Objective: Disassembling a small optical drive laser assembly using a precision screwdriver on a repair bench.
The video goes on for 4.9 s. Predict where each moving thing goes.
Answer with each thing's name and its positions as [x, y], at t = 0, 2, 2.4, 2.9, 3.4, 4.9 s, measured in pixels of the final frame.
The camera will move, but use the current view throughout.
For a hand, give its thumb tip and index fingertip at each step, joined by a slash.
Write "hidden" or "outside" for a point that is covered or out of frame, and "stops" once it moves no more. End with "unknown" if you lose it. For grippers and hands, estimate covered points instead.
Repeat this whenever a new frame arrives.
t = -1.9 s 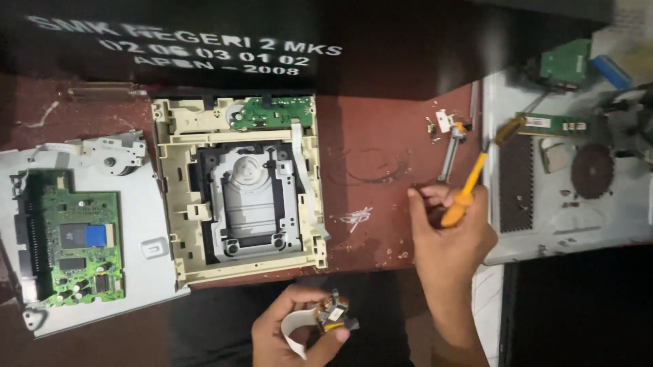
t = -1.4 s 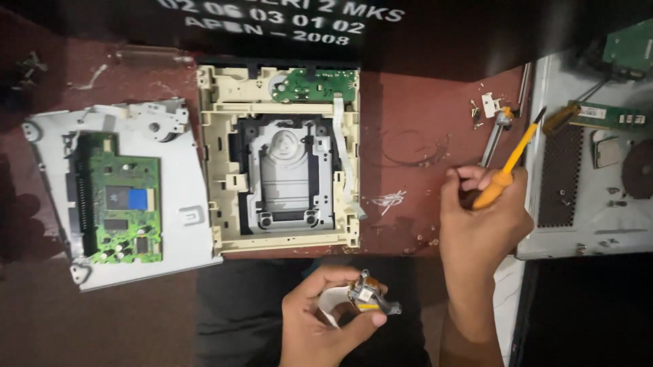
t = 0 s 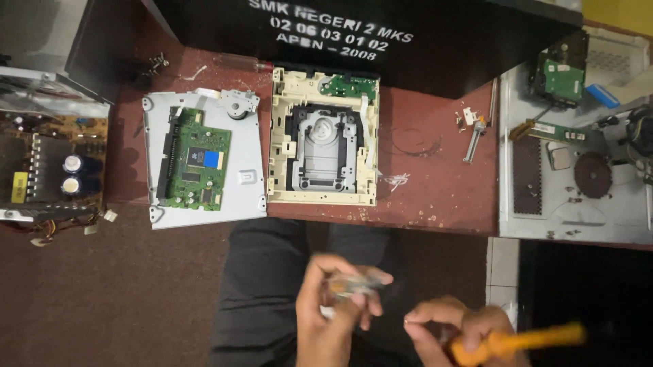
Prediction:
yellow-orange precision screwdriver: [505, 344] [423, 297] [428, 302] [418, 307] [417, 308] hidden
optical laser assembly with white ribbon cable: [352, 285] [297, 280] [302, 288] [302, 279] [304, 282] [333, 273]
left hand: [370, 293]/[356, 279] [346, 284]/[302, 271] [352, 287]/[303, 278] [353, 279]/[310, 268] [352, 278]/[312, 270] [345, 277]/[347, 250]
right hand: [407, 313]/[424, 319] [414, 314]/[414, 306] [417, 316]/[420, 302] [412, 324]/[410, 307] [412, 295]/[419, 316] unknown

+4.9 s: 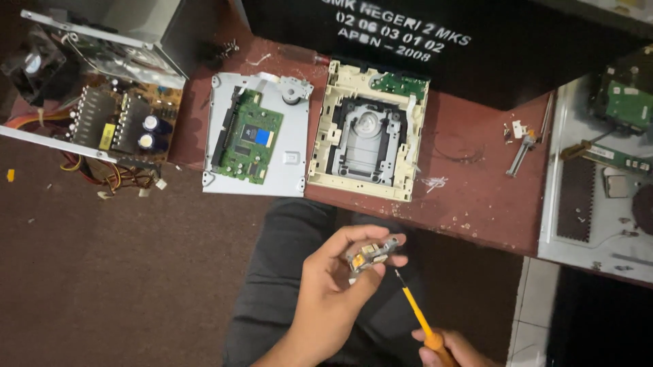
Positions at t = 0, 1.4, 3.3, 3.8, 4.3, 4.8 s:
yellow-orange precision screwdriver: hidden [422, 348] hidden hidden [504, 244] [515, 162]
optical laser assembly with white ribbon cable: [371, 256] [383, 279] [379, 288] [431, 283] [402, 278] [390, 277]
left hand: [383, 261]/[387, 237] [384, 278]/[402, 252] [361, 287]/[394, 262] [418, 289]/[433, 279] [375, 227]/[365, 213] [386, 283]/[399, 273]

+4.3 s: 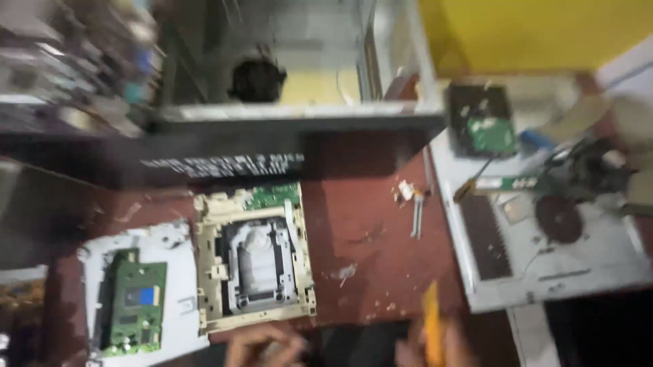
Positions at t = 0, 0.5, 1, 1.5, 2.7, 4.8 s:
yellow-orange precision screwdriver: [432, 321] [413, 229] [432, 236] outside outside hidden
optical laser assembly with white ribbon cable: outside outside [338, 364] outside outside outside
left hand: [300, 346]/[284, 337] outside/[362, 362] outside/[345, 350] outside outside outside
right hand: [400, 340]/[419, 339] [393, 242]/[407, 239] [394, 261]/[397, 253] outside outside unknown

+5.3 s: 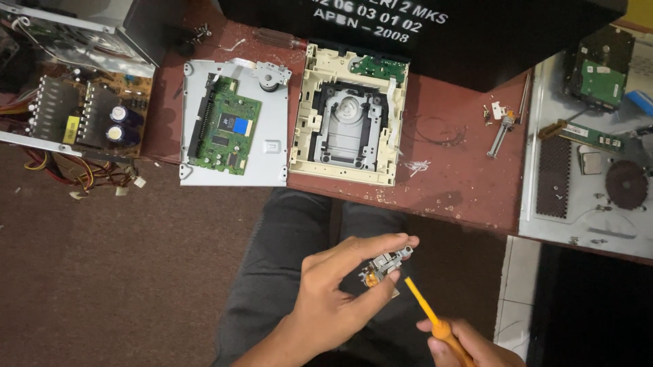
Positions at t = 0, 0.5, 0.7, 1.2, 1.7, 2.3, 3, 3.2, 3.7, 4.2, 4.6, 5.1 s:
yellow-orange precision screwdriver: [437, 322] [439, 323] [445, 319] [442, 316] [441, 312] [437, 307] [435, 303] [433, 302] [434, 307] [437, 311] [441, 305] [427, 301]
optical laser assembly with white ribbon cable: [385, 267] [381, 266] [381, 266] [379, 264] [378, 262] [377, 257] [376, 253] [375, 252] [376, 255] [378, 260] [381, 265] hidden
left hand: [398, 270]/[404, 238] [394, 268]/[399, 237] [397, 269]/[395, 236] [394, 266]/[392, 231] [391, 266]/[391, 232] [390, 262]/[390, 223] [389, 263]/[386, 214] [388, 262]/[386, 214] [390, 265]/[388, 218] [391, 266]/[396, 232] [389, 265]/[400, 235] [380, 263]/[397, 240]
right hand: [431, 336]/[420, 327] [435, 335]/[431, 318] [434, 332]/[428, 324] [438, 343]/[439, 303] [438, 341]/[438, 300] [436, 330]/[436, 293] [431, 320]/[433, 289] [430, 316]/[430, 289] [429, 319]/[429, 295] [433, 324]/[429, 306] [434, 323]/[435, 293] [428, 303]/[428, 304]

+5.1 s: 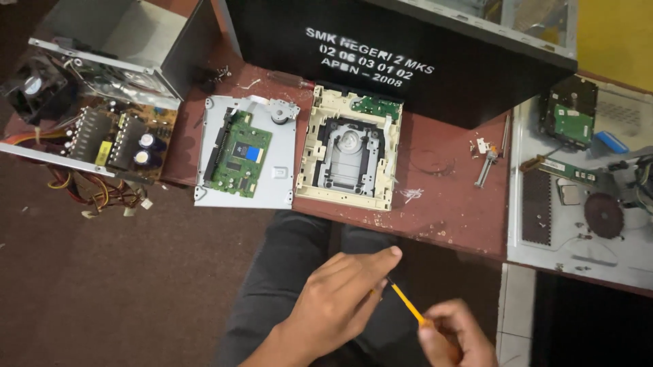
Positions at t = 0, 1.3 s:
yellow-orange precision screwdriver: [423, 322] [435, 336]
left hand: [379, 279]/[395, 256] [408, 270]/[430, 250]
right hand: [424, 323]/[424, 325] [435, 364]/[450, 336]

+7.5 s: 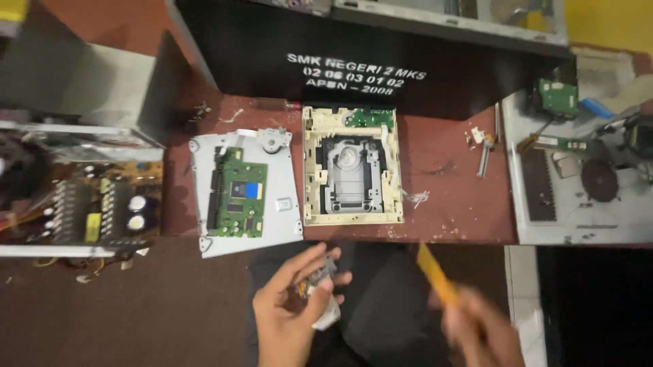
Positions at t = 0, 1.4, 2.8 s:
yellow-orange precision screwdriver: [445, 292] [410, 183] [410, 183]
optical laser assembly with white ribbon cable: [319, 283] [378, 295] [431, 187]
left hand: [331, 282]/[326, 254] [398, 302]/[393, 264] [377, 251]/[376, 243]
right hand: [456, 294]/[440, 274] [390, 292]/[379, 277] [450, 191]/[451, 167]

